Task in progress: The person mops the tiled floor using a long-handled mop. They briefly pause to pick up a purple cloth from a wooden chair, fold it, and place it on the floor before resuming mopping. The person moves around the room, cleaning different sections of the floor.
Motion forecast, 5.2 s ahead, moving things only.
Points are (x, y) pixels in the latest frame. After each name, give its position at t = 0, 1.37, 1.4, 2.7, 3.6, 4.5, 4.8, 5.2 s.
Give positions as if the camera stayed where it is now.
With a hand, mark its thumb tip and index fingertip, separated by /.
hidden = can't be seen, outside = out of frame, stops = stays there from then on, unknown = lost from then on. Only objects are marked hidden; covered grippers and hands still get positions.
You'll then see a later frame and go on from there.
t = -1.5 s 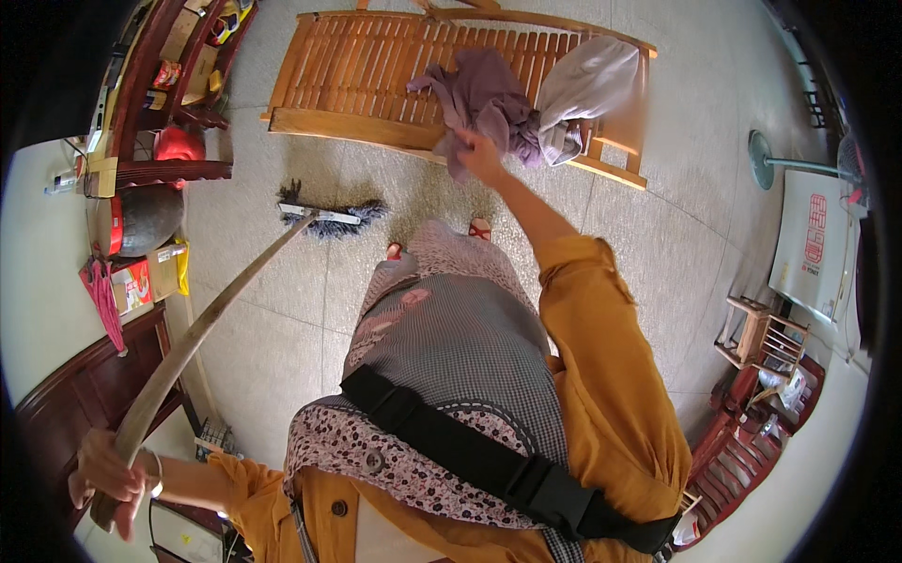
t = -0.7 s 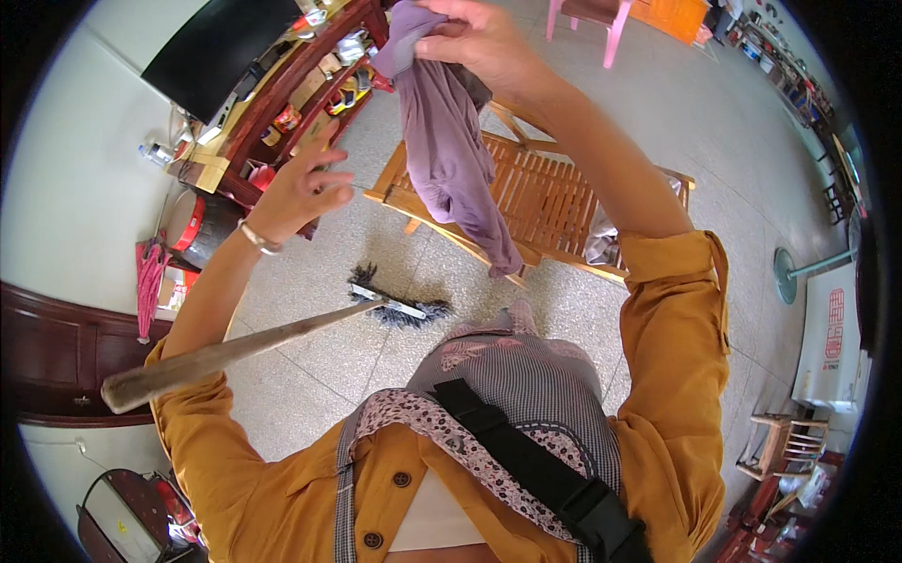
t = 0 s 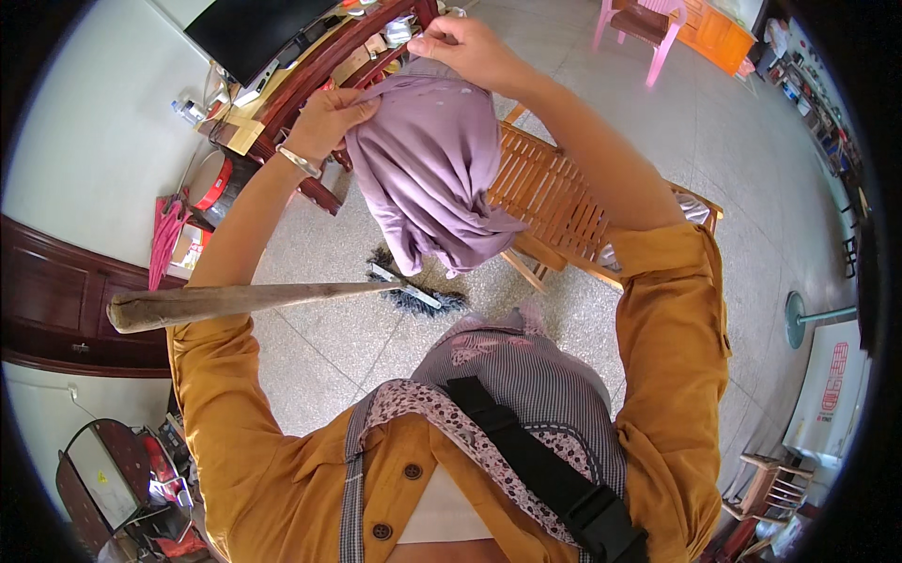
purple cloth: (427, 169) (501, 129) (495, 133) (505, 228) (526, 190) (505, 222) (498, 197) (474, 222)
left hand: (381, 104)/(385, 108) (353, 59)/(348, 41) (353, 80)/(350, 57) (397, 169)/(436, 180) (413, 164)/(413, 140) (453, 153)/(458, 155) (503, 198)/(503, 155) (461, 179)/(473, 163)
right hand: (419, 57)/(420, 42) (643, 32)/(646, 22) (637, 62)/(640, 52) (597, 200)/(572, 204) (639, 210)/(643, 193) (553, 180)/(550, 187) (504, 173)/(490, 172) (502, 211)/(503, 181)

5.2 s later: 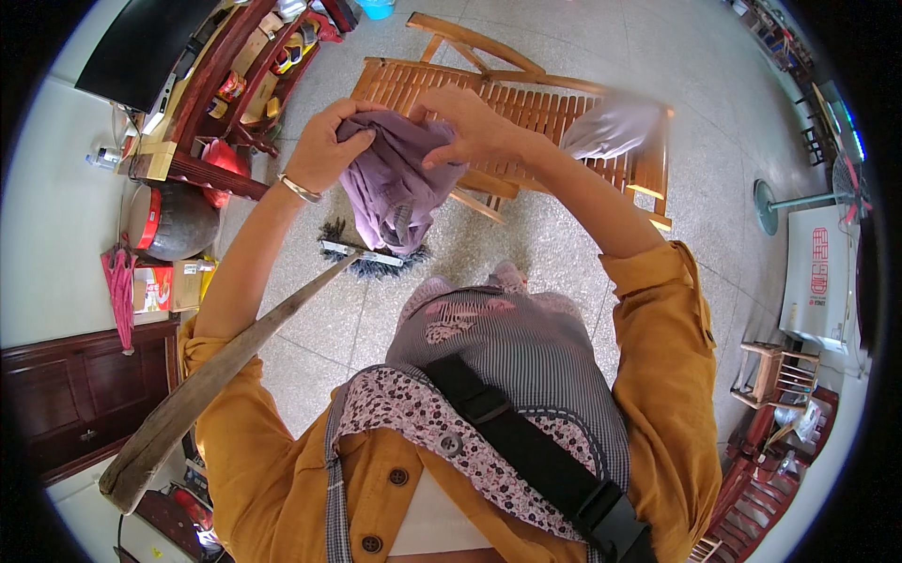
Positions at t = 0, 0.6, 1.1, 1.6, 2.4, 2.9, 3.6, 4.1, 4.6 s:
purple cloth: (397, 176) (412, 143) (428, 148) (430, 155) (500, 137) (487, 130) (498, 132) stops
light grey towel: (610, 127) (610, 127) (610, 127) (610, 127) (660, 31) (661, 37) (609, 87) (616, 4) (545, 86)
left hand: (369, 134)/(379, 113) (327, 137)/(327, 112) (367, 122)/(367, 109) (429, 119)/(416, 115) (486, 111)/(476, 106) (480, 111)/(469, 106) (488, 111)/(478, 107) (497, 106)/(487, 102) (498, 114)/(488, 106)
right hand: (426, 156)/(418, 122) (470, 95)/(470, 82) (501, 101)/(498, 89) (589, 145)/(594, 136) (581, 59)/(582, 56) (646, 46)/(648, 41) (599, 106)/(596, 100) (611, 4)/outside (537, 110)/(524, 91)

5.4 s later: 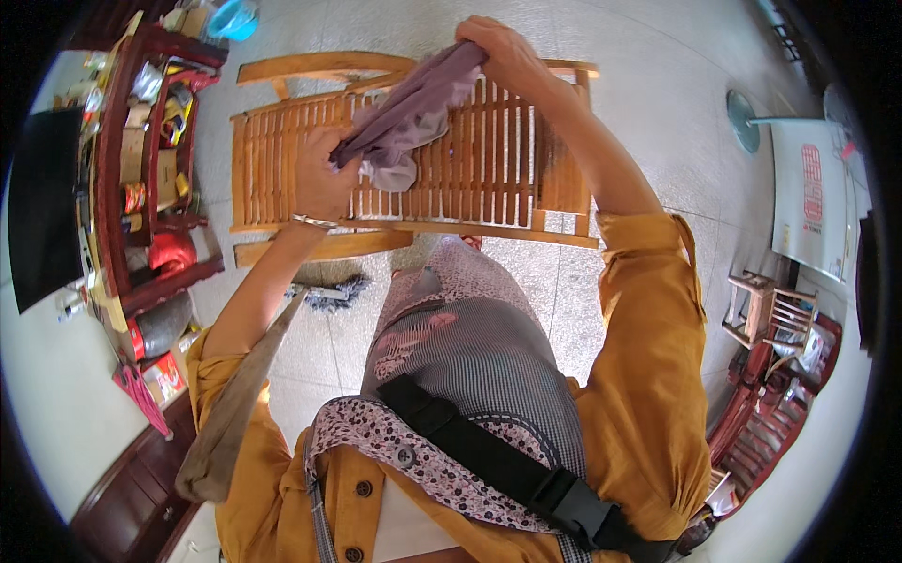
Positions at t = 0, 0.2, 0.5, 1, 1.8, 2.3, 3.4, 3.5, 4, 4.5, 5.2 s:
long wooden-handled mop: (264, 352) (264, 352) (264, 352) (264, 352) (390, 283) (387, 294) (258, 314) (259, 310) (248, 331) (267, 357) (383, 309)
purple cloth: (411, 108) (508, 71) (552, 153) (548, 147) (534, 162) (534, 161) (555, 147) stops
light grey towel: (395, 162) (395, 162) (395, 162) (395, 162) (395, 162) (395, 162) (381, 122) (377, 124) (299, 152) (422, 229) (540, 225)
left hand: (356, 157)/(355, 139) (449, 142)/(459, 125) (516, 221)/(524, 205) (495, 279)/(511, 266) (415, 258)/(420, 291) (387, 253)/(404, 291) (169, 374)/(213, 382) (168, 371)/(213, 382) (273, 366)/(284, 366) (311, 351)/(330, 344) (394, 288)/(429, 256)
right hand: (481, 59)/(463, 43) (578, 107)/(577, 91) (583, 231)/(583, 204) (580, 122)/(608, 107) (540, 79)/(556, 76) (541, 103)/(559, 78) (443, 126)/(447, 116) (433, 121)/(436, 112) (394, 153)/(392, 147) (441, 184)/(446, 168) (502, 164)/(494, 154)

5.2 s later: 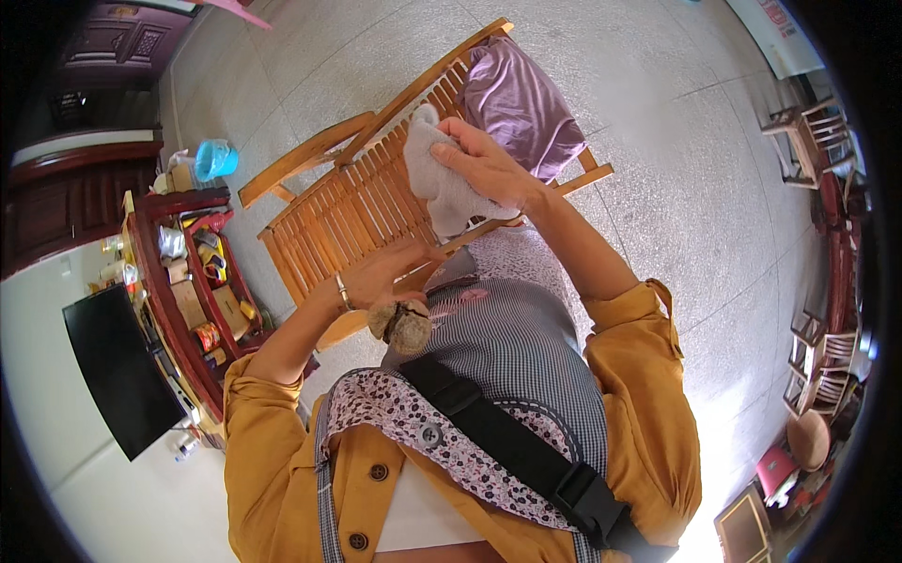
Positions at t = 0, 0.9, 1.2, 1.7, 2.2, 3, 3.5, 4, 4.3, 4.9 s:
long wooden-handled mop: (404, 321) (384, 268) (384, 268) (384, 268) (384, 268) (384, 268) (364, 276) (318, 290) (313, 280) (315, 282)
light grey towel: (444, 176) (486, 188) (448, 207) (453, 220) (486, 141) (524, 131) (514, 117) (520, 123) (512, 120) (499, 130)
left hand: (423, 302)/(440, 261) (470, 175)/(478, 166) (437, 216)/(444, 194) (357, 186)/(362, 181) (375, 24)/(385, 15) (413, 224)/(450, 252) (360, 309)/(355, 317) (217, 385)/(287, 379) (211, 373)/(283, 374) (226, 387)/(300, 387)
right hand: (437, 151)/(431, 148) (528, 211)/(542, 147) (480, 228)/(488, 218) (542, 265)/(547, 268) (591, 195)/(590, 196) (621, 176)/(624, 175) (556, 83)/(560, 80) (526, 37)/(530, 39) (515, 12)/(515, 12) (412, 80)/(415, 80)

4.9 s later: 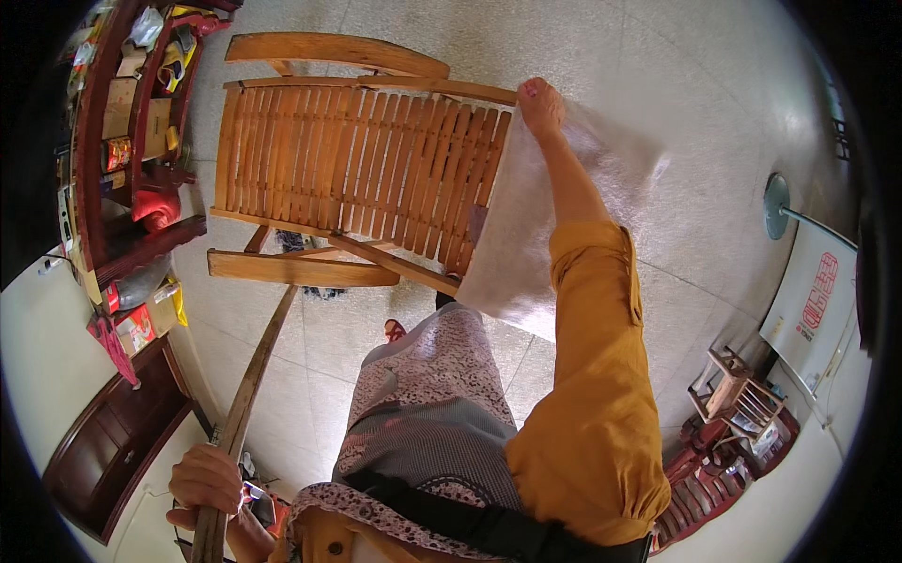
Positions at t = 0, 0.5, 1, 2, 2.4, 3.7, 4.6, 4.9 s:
long wooden-handled mop: (258, 363) (260, 362) (269, 382) (205, 477) (203, 488) (319, 524) (269, 492) (277, 491)
light grey towel: (543, 211) (564, 218) (567, 227) stops
left hand: (169, 520)/(234, 507) (161, 511)/(227, 499) (159, 504)/(219, 494) (183, 551)/(173, 520) outside/(173, 557) outside outside outside
right hand: (524, 90)/(525, 90) (661, 157)/(663, 167) (649, 236)/(656, 233) (495, 347)/(508, 333) (266, 418)/(248, 408) (304, 494)/(300, 496) (276, 464)/(271, 464) (278, 470)/(274, 466)

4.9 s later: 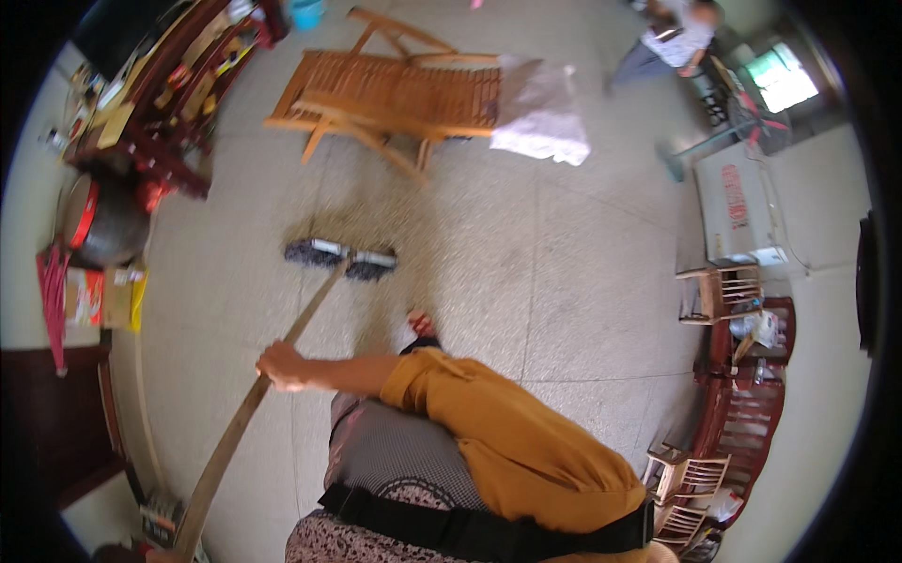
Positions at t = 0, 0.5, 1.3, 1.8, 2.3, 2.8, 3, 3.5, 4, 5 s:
long wooden-handled mop: (289, 342) (424, 264) (356, 332) (308, 332) (329, 258) (312, 294) (287, 362) (292, 462) (247, 385) (210, 190)
left hand: outside (249, 386)/(255, 395) (207, 542)/(222, 552) outside (319, 412)/(310, 395) (298, 435)/(288, 416) (277, 526)/(266, 508) outside (301, 550)/(288, 542) (203, 258)/(197, 257)
right hand: (273, 380)/(266, 374) (402, 286)/(397, 280) (342, 360)/(338, 357) (310, 372)/(304, 371) (337, 264)/(332, 262) (326, 298)/(325, 295) (303, 382)/(302, 380) (340, 535)/(328, 534) (282, 429)/(278, 429) (231, 211)/(227, 205)

